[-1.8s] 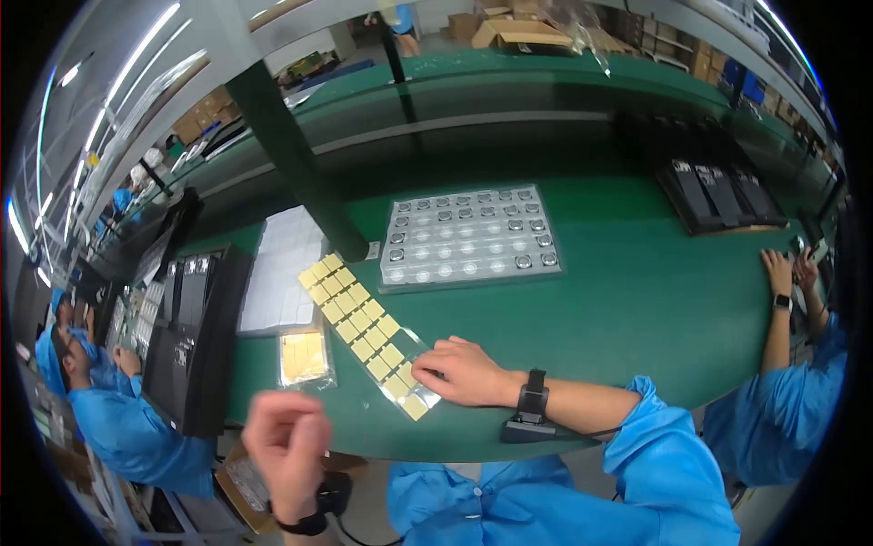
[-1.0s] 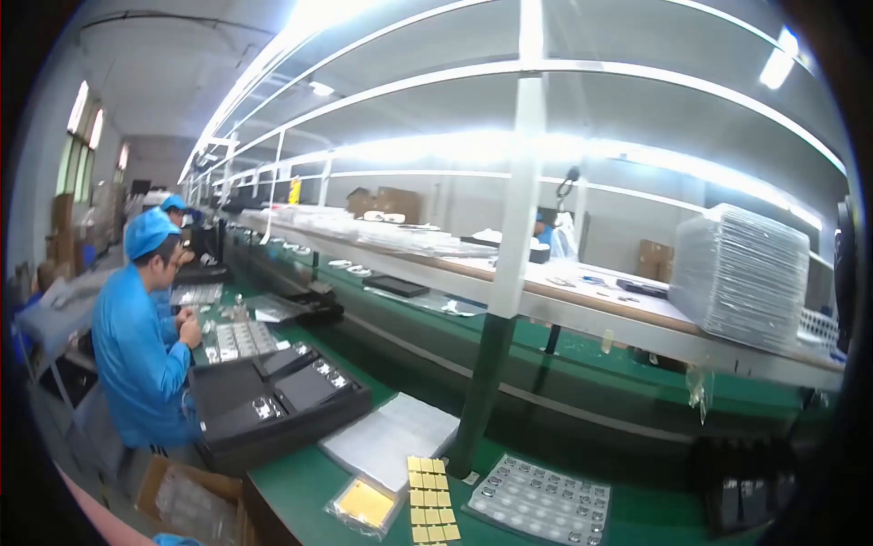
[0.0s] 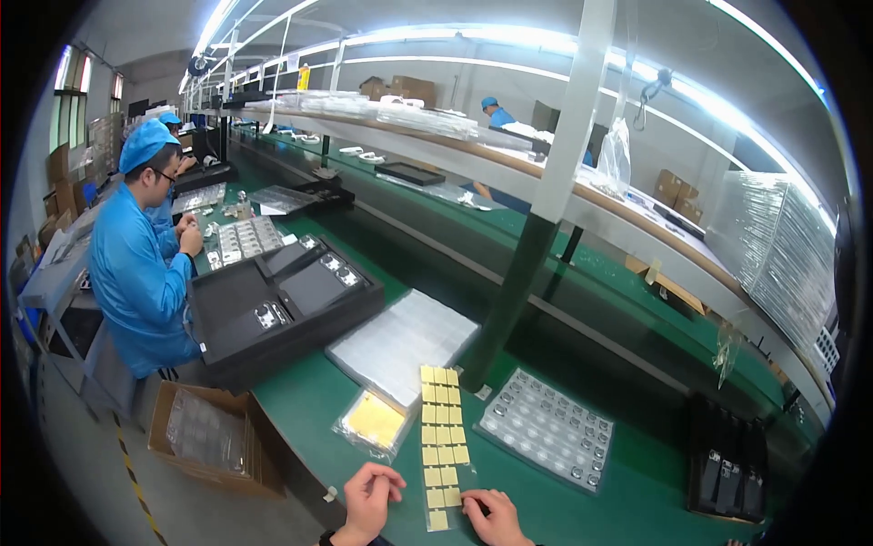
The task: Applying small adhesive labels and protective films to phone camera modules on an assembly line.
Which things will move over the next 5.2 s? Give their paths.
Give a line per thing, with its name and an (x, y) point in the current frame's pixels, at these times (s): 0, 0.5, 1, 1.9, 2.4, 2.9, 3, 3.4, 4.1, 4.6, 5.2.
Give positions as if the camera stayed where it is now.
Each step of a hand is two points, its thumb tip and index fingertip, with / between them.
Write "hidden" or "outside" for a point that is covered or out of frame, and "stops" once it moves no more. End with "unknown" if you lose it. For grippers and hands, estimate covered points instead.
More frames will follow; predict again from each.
left hand: (391, 475)/(402, 478) (399, 484)/(409, 488) outside outside outside outside outside outside outside outside outside
right hand: (473, 502)/(469, 497) (479, 495)/(477, 487) (475, 497)/(472, 491) (498, 493)/(498, 486) (484, 495)/(484, 491) (473, 478)/(472, 473) (473, 478)/(472, 474) (461, 480)/(458, 477) (466, 490)/(465, 491) (474, 494)/(474, 493) (464, 493)/(463, 489)

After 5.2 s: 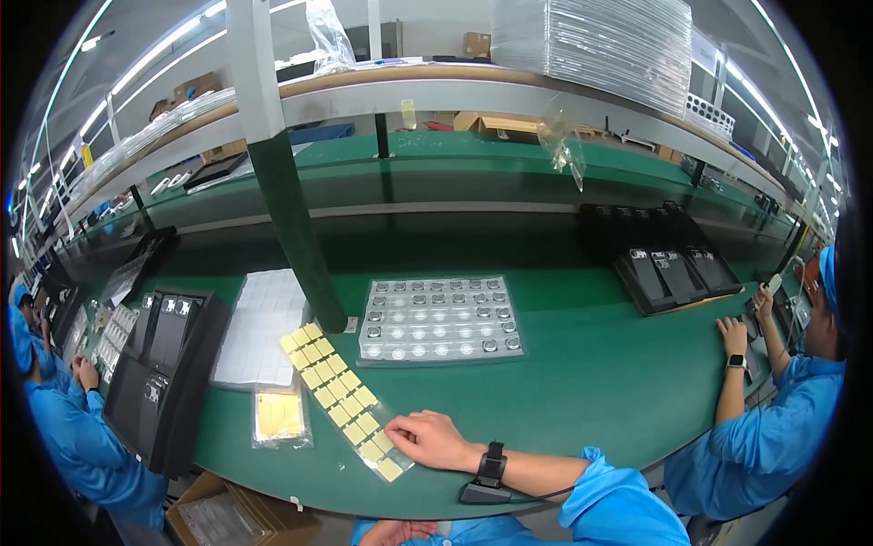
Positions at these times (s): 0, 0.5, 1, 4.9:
left hand: (420, 510)/(437, 519) (416, 511)/(435, 519) (425, 508)/(444, 516) outside/(216, 526)
right hand: (394, 436)/(391, 432) (394, 432)/(392, 429) (410, 428)/(409, 427) (393, 441)/(391, 436)

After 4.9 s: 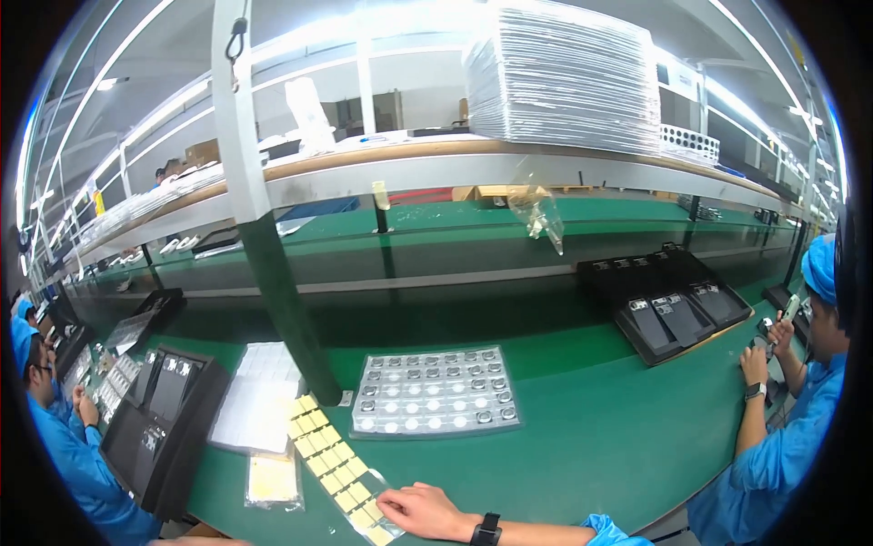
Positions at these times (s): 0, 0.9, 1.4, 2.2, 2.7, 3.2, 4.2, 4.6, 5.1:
left hand: outside (350, 516)/(360, 514) unknown
right hand: (383, 508)/(382, 503) (366, 484)/(372, 485) (371, 481)/(371, 481) (379, 491)/(379, 485) (379, 505)/(380, 502) (395, 510)/(393, 507) (373, 511)/(376, 509) stops

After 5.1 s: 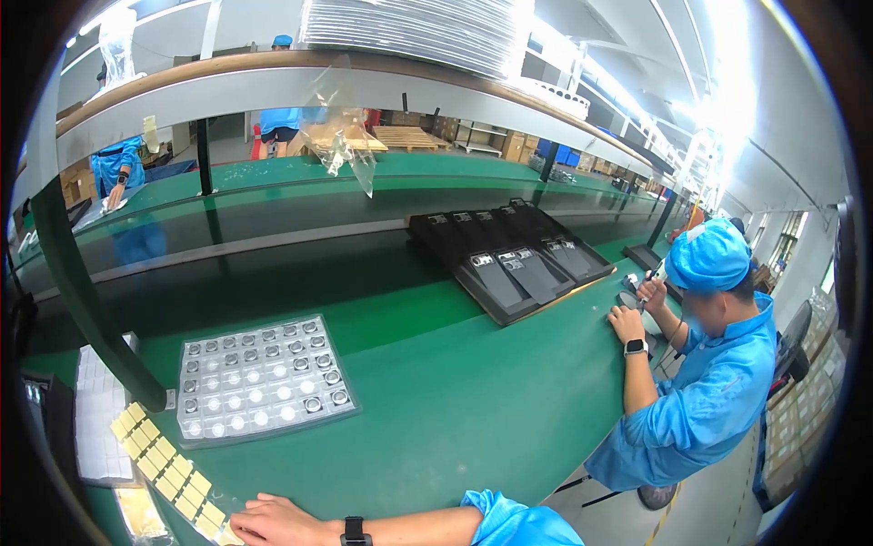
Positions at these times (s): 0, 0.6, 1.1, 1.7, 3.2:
left hand: outside outside (260, 545)/(269, 539) (255, 541)/(267, 537) outside
right hand: (242, 536)/(248, 531) (250, 544)/(242, 538) (256, 527)/(254, 526) (258, 517)/(259, 519) (256, 525)/(255, 524)

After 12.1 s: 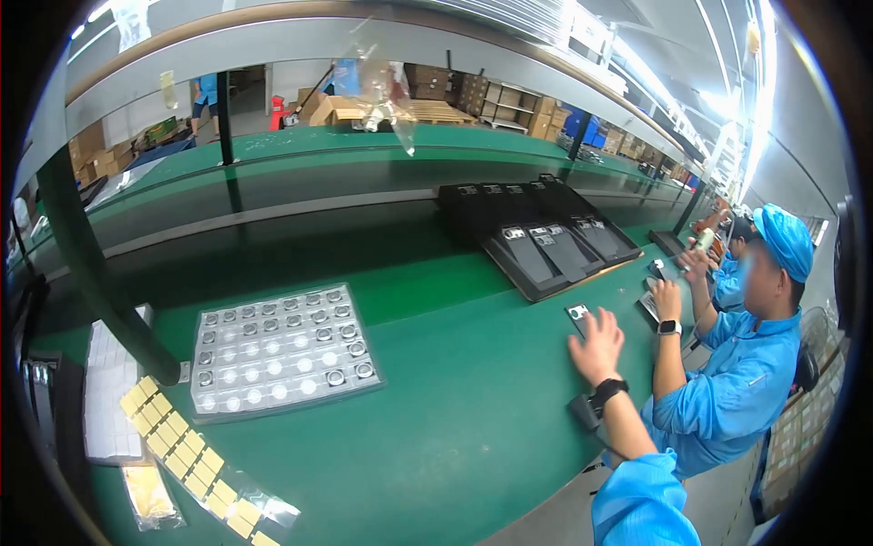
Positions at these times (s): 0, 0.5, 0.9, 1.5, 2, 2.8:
black phone housing: (582, 324) (556, 345) (251, 502) (257, 521) (256, 524) (315, 519)
small camera lens ring: (250, 329) (250, 329) (250, 329) (264, 333) (261, 329) (309, 482)
right hand: (570, 340)/(587, 314) (556, 364)/(563, 346) (265, 460)/(254, 431) (265, 343)/(272, 334) (263, 336)/(266, 329) (330, 468)/(313, 462)

